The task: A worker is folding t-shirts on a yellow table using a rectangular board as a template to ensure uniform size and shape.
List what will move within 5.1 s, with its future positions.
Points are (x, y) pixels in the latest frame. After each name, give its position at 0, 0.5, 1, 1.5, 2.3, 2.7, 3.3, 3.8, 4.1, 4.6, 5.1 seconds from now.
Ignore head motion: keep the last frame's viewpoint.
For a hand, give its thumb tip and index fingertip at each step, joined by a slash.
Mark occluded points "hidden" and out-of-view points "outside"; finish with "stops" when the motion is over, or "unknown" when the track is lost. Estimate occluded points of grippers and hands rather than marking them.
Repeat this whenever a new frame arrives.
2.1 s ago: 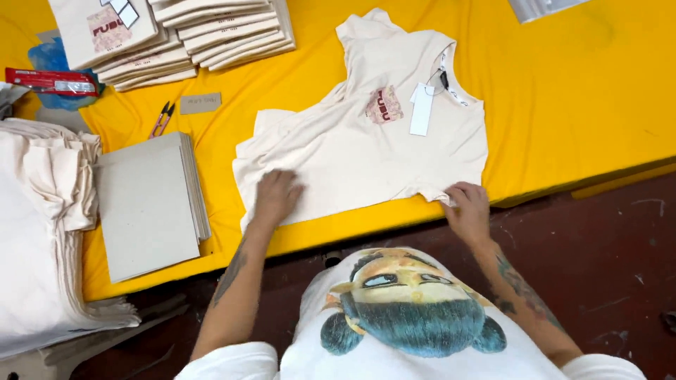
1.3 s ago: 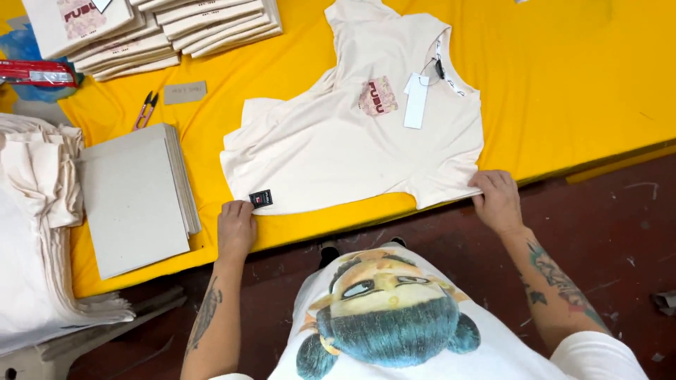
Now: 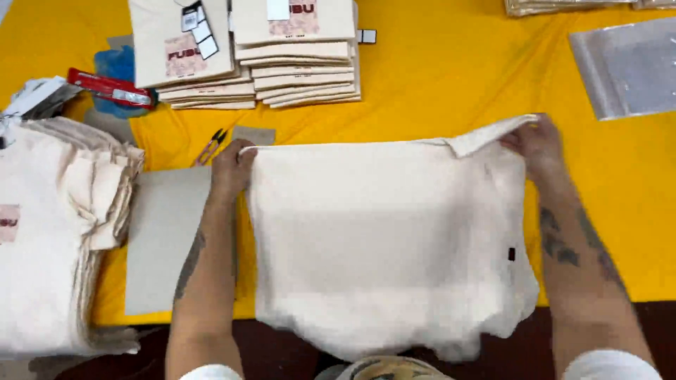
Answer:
cream FUBU t-shirt: (389, 248) (375, 235) (379, 243) (381, 239) (387, 240) (420, 247) (420, 247) (420, 247) (420, 247) (420, 247) (414, 241)
grey cardboard folding board: (169, 237) (169, 237) (169, 237) (169, 237) (170, 244) (350, 229) (469, 262) (477, 259) (469, 256) (469, 255) (480, 264)
left hand: (251, 152)/(254, 151) (258, 237)/(234, 226) (248, 293)/(235, 273) (286, 211)/(282, 193) (203, 237)/(201, 240) (333, 270)/(338, 264) (471, 218)/(470, 206) (479, 216)/(482, 201) (477, 217)/(488, 200) (476, 218)/(489, 202) (456, 165)/(447, 143)
right hand: (515, 119)/(522, 121) (533, 235)/(549, 243) (537, 269)/(549, 257) (503, 181)/(522, 180) (406, 161)/(417, 142) (454, 232)/(418, 230) (526, 294)/(525, 283) (476, 280)/(487, 266) (464, 249)/(478, 232) (458, 251)/(474, 231) (459, 259)/(476, 233)

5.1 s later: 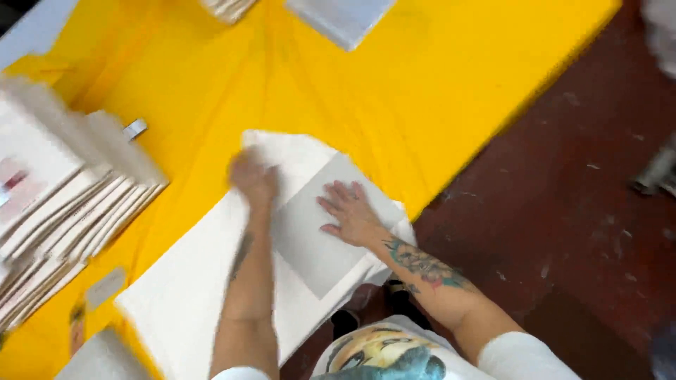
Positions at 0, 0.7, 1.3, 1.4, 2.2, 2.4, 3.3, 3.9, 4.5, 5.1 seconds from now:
cream FUBU t-shirt: (264, 253) (280, 268) (276, 269) (273, 271) (261, 290) (268, 284) (280, 288) (279, 294) (271, 290) (267, 290)
grey cardboard folding board: (330, 224) (350, 233) (329, 264) (329, 264) (329, 264) (329, 264) (329, 264) (329, 264) hidden hidden
left hand: (274, 159)/(248, 151) (336, 236)/(341, 234) (215, 248)/(216, 232) (190, 266)/(193, 253) (166, 330)/(158, 324) (156, 325)/(152, 321) (408, 309)/(397, 304) (388, 296)/(376, 309) (330, 225)/(320, 209) (343, 222)/(341, 208)
right hand: (321, 230)/(318, 201) (344, 186)/(338, 177) (337, 209)/(330, 195) (334, 211)/(326, 197) (332, 216)/(323, 201) (327, 220)/(327, 198) (332, 217)/(332, 188) (343, 221)/(352, 207) (343, 192)/(343, 190) (342, 191)/(341, 188)

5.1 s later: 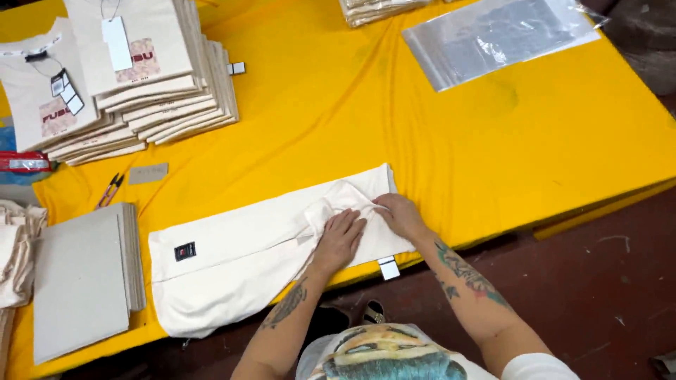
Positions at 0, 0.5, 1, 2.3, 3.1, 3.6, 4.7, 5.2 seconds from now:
cream FUBU t-shirt: (275, 248) (280, 247) (285, 244) (285, 245) (289, 242) (294, 242) (288, 243) (283, 245)
left hand: (362, 233)/(366, 221) (344, 195)/(340, 187) (315, 259)/(304, 230) (190, 263)/(188, 254) (191, 252)/(195, 255) (237, 221)/(242, 219) (358, 224)/(360, 222) (300, 213)/(302, 204)
right hand: (375, 208)/(375, 205) (373, 209)/(375, 202) (375, 203)/(382, 204) (378, 202)/(387, 205) (376, 203)/(384, 204) (377, 204)/(386, 205) (380, 202)/(384, 204) (316, 270)/(329, 240)

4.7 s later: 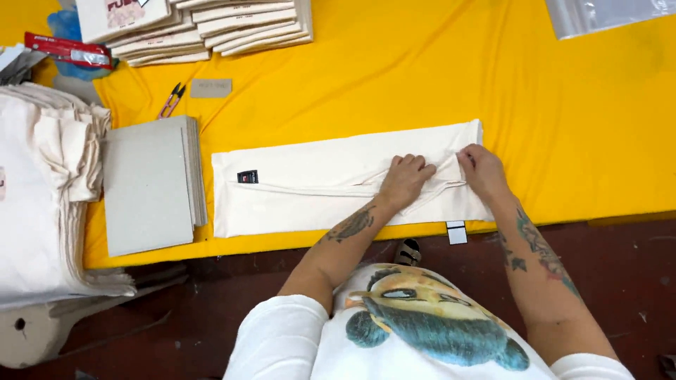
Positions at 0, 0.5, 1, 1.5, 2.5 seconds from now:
cream FUBU t-shirt: (349, 182) (347, 183) (346, 182) (351, 182) (453, 168)
left hand: (429, 174)/(431, 173) (371, 152)/(374, 143) (238, 187)/(216, 168) (236, 178)/(235, 174) (499, 177)/(508, 154)
right hand: (459, 155)/(461, 158) (379, 215)/(398, 187) (363, 171)/(368, 164) (343, 219)/(352, 187) (395, 245)/(397, 234)

